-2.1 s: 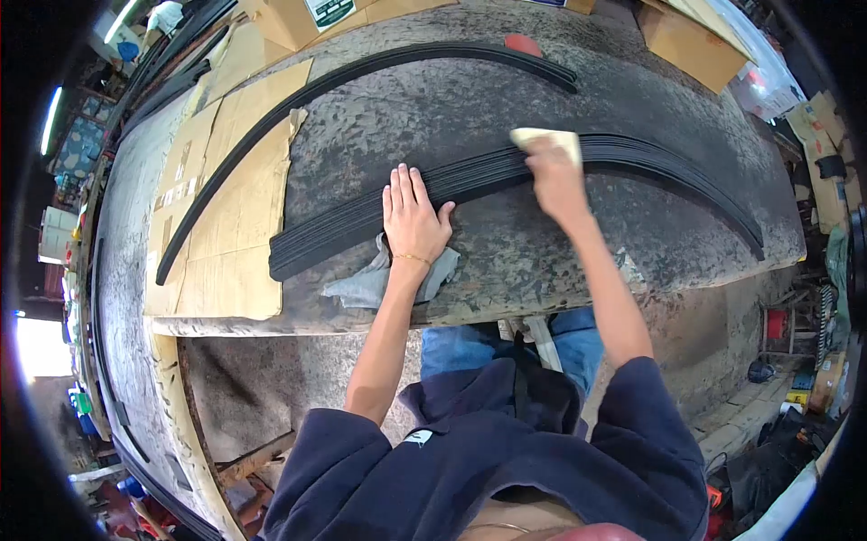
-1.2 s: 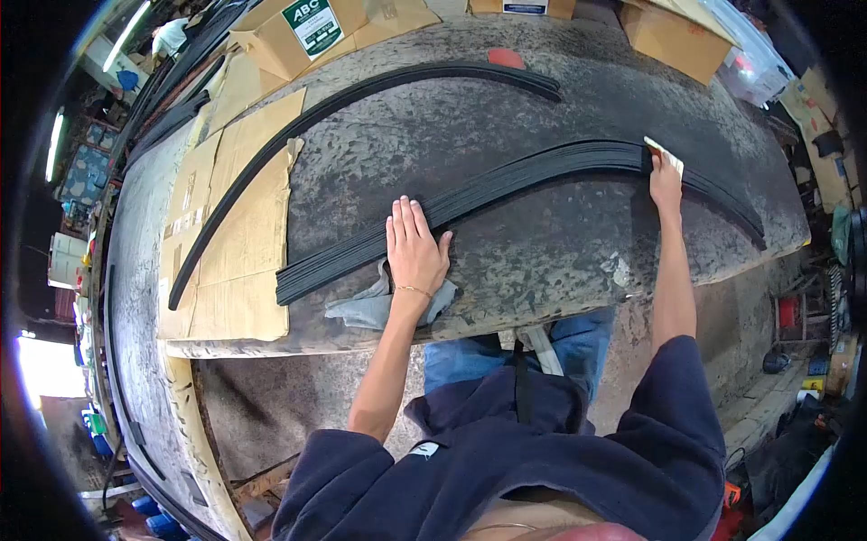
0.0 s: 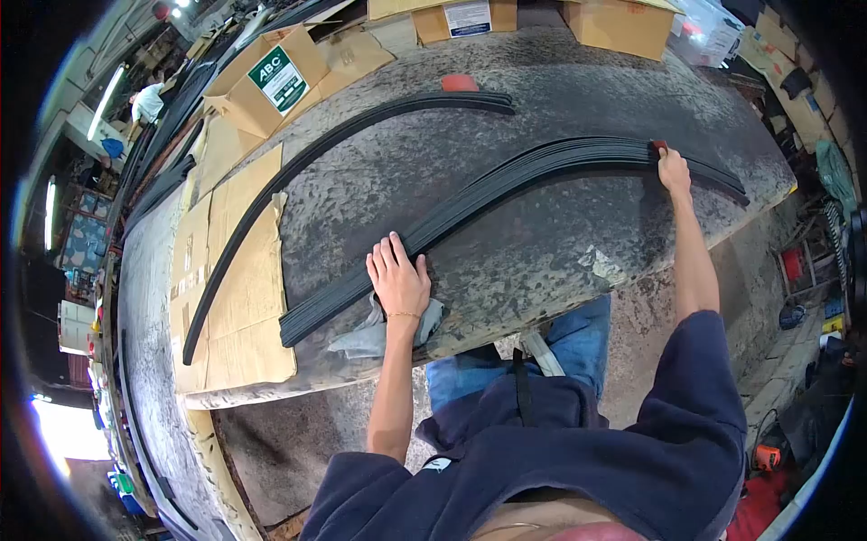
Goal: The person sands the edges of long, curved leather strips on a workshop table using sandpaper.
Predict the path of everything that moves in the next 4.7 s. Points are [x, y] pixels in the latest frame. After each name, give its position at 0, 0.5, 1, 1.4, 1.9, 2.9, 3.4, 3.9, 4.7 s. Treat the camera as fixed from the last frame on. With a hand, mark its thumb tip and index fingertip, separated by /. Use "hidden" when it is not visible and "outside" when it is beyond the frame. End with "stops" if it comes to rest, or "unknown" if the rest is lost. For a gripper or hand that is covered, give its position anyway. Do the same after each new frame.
wide bundle of long black leather strips: [480, 197] [475, 197] [440, 214] [431, 215] [449, 212] [452, 214] [460, 208] [508, 199] [507, 205]
yellow-backed red sandpaper sheet: [658, 149] [555, 225] [555, 225] [555, 225] [571, 226] [662, 160] [667, 166] [550, 247] [550, 247]
left hand: [421, 257]/[391, 234] [377, 282]/[355, 254] [277, 306]/[261, 281] [408, 254]/[377, 219] [550, 223]/[527, 182] [471, 217]/[450, 189] [471, 218]/[451, 189] [553, 207]/[538, 172] [608, 200]/[600, 168]
right hand: [662, 146]/[659, 144] [551, 180]/[547, 143] [448, 231]/[447, 196] [471, 236]/[474, 188] [574, 254]/[583, 221] [662, 164]/[659, 154] [663, 171]/[656, 163] [624, 210]/[623, 159] [670, 185]/[678, 162]

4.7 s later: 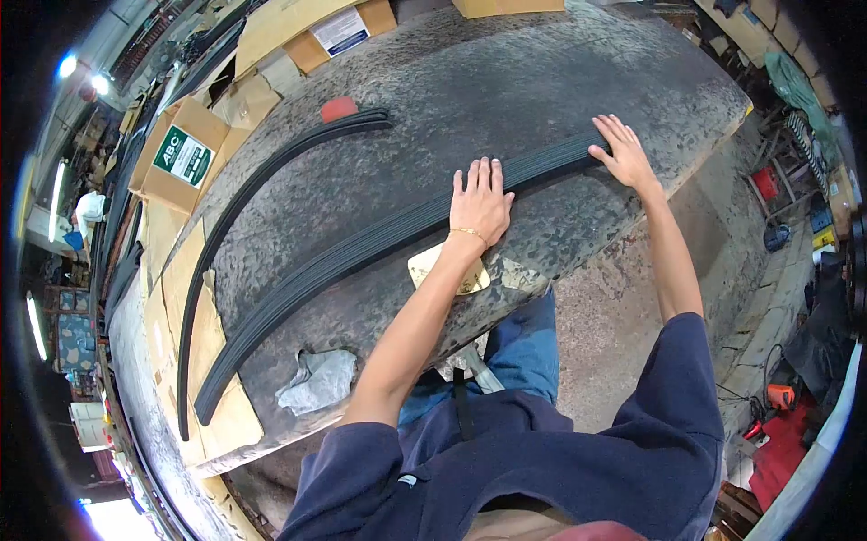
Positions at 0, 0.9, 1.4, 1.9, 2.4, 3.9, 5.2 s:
yellow-backed red sandpaper sheet: [448, 270] [462, 271] [485, 296] [604, 133] [600, 144] [571, 141] [581, 145]
left hand: [510, 194]/[492, 160] [519, 195]/[496, 161] [595, 163]/[577, 143] [575, 160]/[570, 113] [580, 175]/[564, 112] [562, 171]/[539, 138] [462, 202]/[438, 172]
right hand: [588, 151]/[596, 120] [465, 315]/[474, 250] [505, 313]/[481, 295] [595, 139]/[604, 127] [586, 153]/[575, 135] [568, 150]/[560, 133] [568, 155]/[562, 141]

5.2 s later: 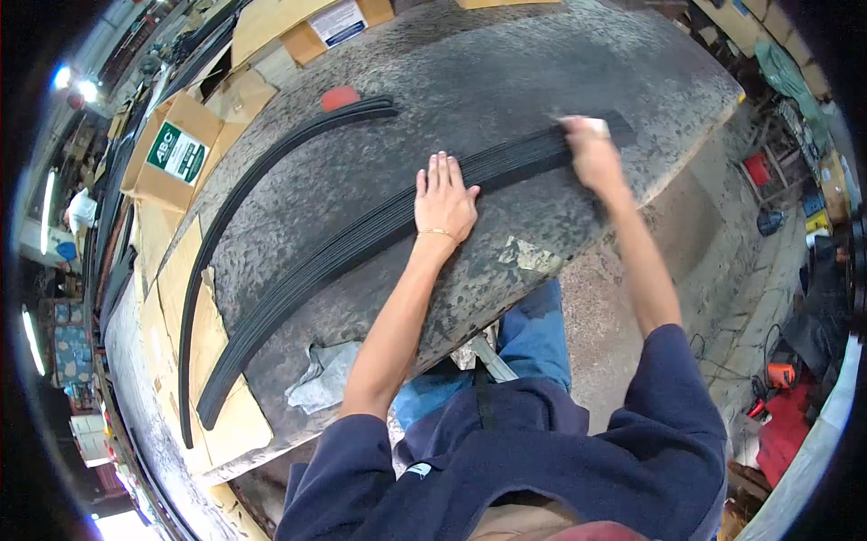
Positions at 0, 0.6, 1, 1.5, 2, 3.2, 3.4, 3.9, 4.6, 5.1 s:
wide bundle of long black leather strips: [396, 216] [389, 217] [378, 223] [362, 234] [350, 243] [333, 255] [338, 252] [326, 268] [346, 250] [364, 232]
yellow-backed red sandpaper sheet: [587, 130] [520, 131] [481, 162] [512, 142] [352, 234] [451, 181] [337, 257] [392, 302] [392, 302] [385, 296]
left hand: [474, 186]/[448, 157] [414, 222]/[380, 194] [401, 228]/[362, 203] [341, 265]/[308, 243] [338, 266]/[304, 245] [338, 263]/[302, 246] [325, 281]/[303, 248] [374, 259]/[348, 228] [392, 253]/[368, 219] [410, 313]/[395, 281]
right hand: [576, 139]/[568, 127] [527, 141]/[528, 127] [453, 179]/[454, 163] [513, 150]/[513, 137] [352, 261]/[338, 243] [427, 204]/[427, 187] [334, 291]/[323, 272] [372, 238]/[364, 205] [492, 182]/[494, 141] [546, 150]/[549, 117]

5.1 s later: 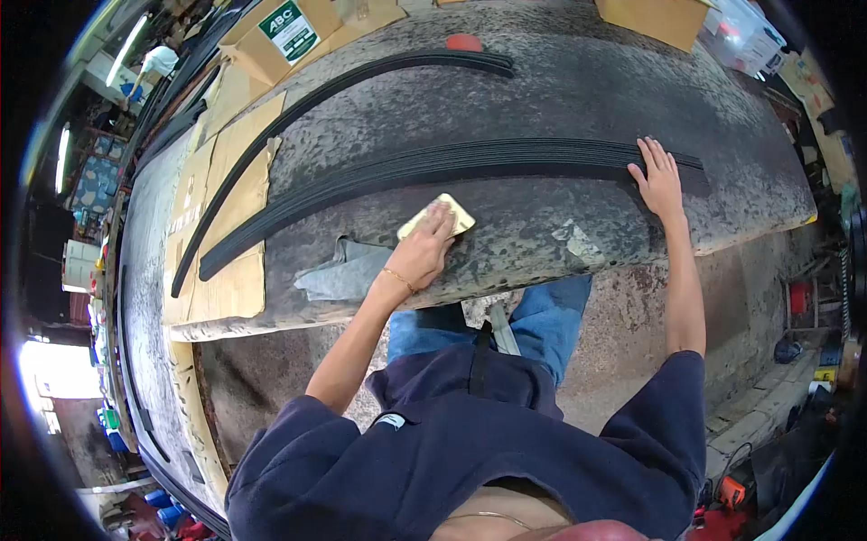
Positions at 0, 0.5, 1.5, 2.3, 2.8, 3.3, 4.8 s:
wide bundle of long black leather strips: [440, 162] [452, 161] [476, 159] [473, 160] [459, 163] [464, 160] [466, 161]
yellow-backed red sandpaper sheet: [438, 220] [595, 152] [519, 153] [566, 153] [559, 152] [573, 151] [499, 150]
left hand: [454, 244]/[454, 210] [628, 173]/[619, 141] [547, 159]/[537, 135] [582, 170]/[579, 147] [576, 161]/[572, 148] [597, 160]/[585, 139] [521, 166]/[520, 156]
right hand: [629, 166]/[643, 139] [648, 160]/[647, 140] [647, 164]/[648, 148] [647, 162]/[648, 144] [649, 163]/[648, 145] [654, 162]/[648, 144] [665, 163]/[663, 144]

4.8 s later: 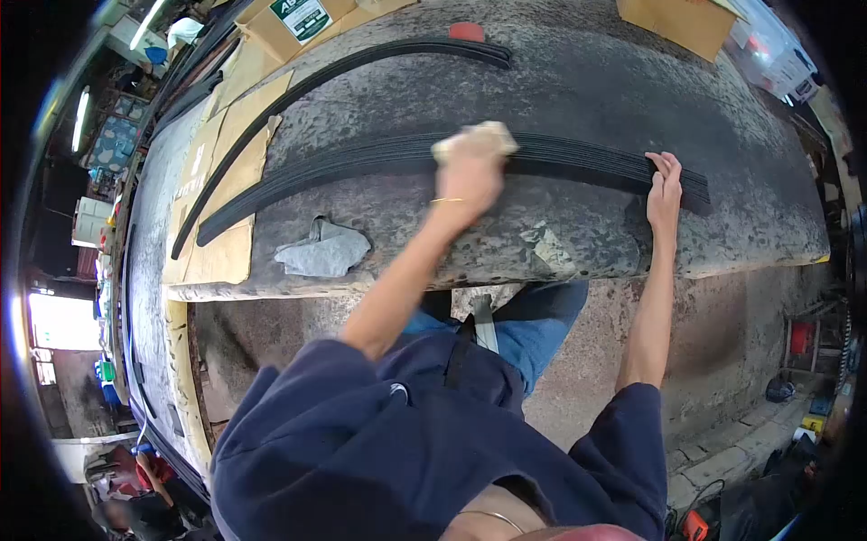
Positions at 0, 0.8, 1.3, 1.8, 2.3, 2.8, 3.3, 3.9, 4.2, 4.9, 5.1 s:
wide bundle of long black leather strips: [447, 151] [447, 150] [457, 150] [429, 152] [434, 151] [437, 152] [444, 153] [446, 153] [450, 152] [445, 151] [453, 151]
yellow-backed red sandpaper sheet: [475, 143] [411, 192] [415, 192] [409, 180] [413, 178] [629, 180] [593, 142] [622, 154] [588, 155] [680, 173] [575, 169]
left hand: [497, 161]/[499, 151] [583, 189]/[588, 154] [453, 204]/[424, 161] [537, 162]/[544, 142] stops
right hand: [661, 172]/[662, 152] [654, 171]/[650, 155] [651, 173]/[648, 157] [649, 173]/[648, 159] [383, 240]/[390, 196] [640, 182]/[641, 179] [571, 159]/[581, 137] [608, 168]/[605, 149] [586, 161]/[586, 142] [665, 165]/[665, 159] [567, 186]/[565, 171]

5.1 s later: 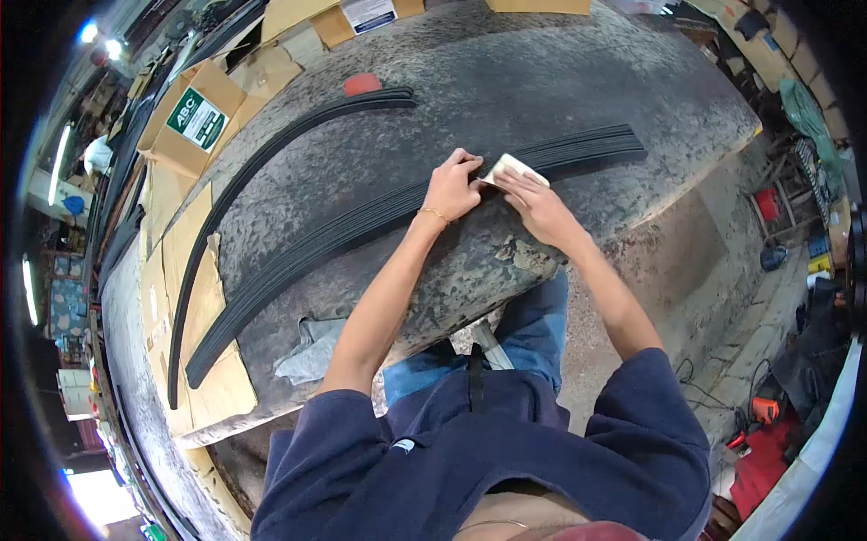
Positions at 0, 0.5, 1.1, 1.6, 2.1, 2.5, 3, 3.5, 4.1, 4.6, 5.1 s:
wide bundle of long black leather strips: [400, 207] [415, 205] [407, 204] [401, 208] [363, 224] [343, 232] [339, 237] [343, 235] [361, 224] [342, 235] [345, 234]
yellow-backed red sandpaper sheet: [515, 174] [530, 222] [530, 222] [530, 222] [530, 222] [530, 222] [530, 222] [530, 222] [540, 212] [437, 308] [437, 308]
left hand: [478, 182]/[479, 162] [481, 183]/[480, 160] [483, 184]/[481, 160] [486, 186]/[484, 159] [468, 200]/[451, 165] [367, 236]/[342, 211] [368, 237]/[341, 212] [377, 234]/[340, 210] [550, 253]/[540, 220] [416, 220]/[398, 191] [374, 249]/[339, 229]
right hand: [517, 196]/[510, 182] [511, 161]/[513, 133] unknown

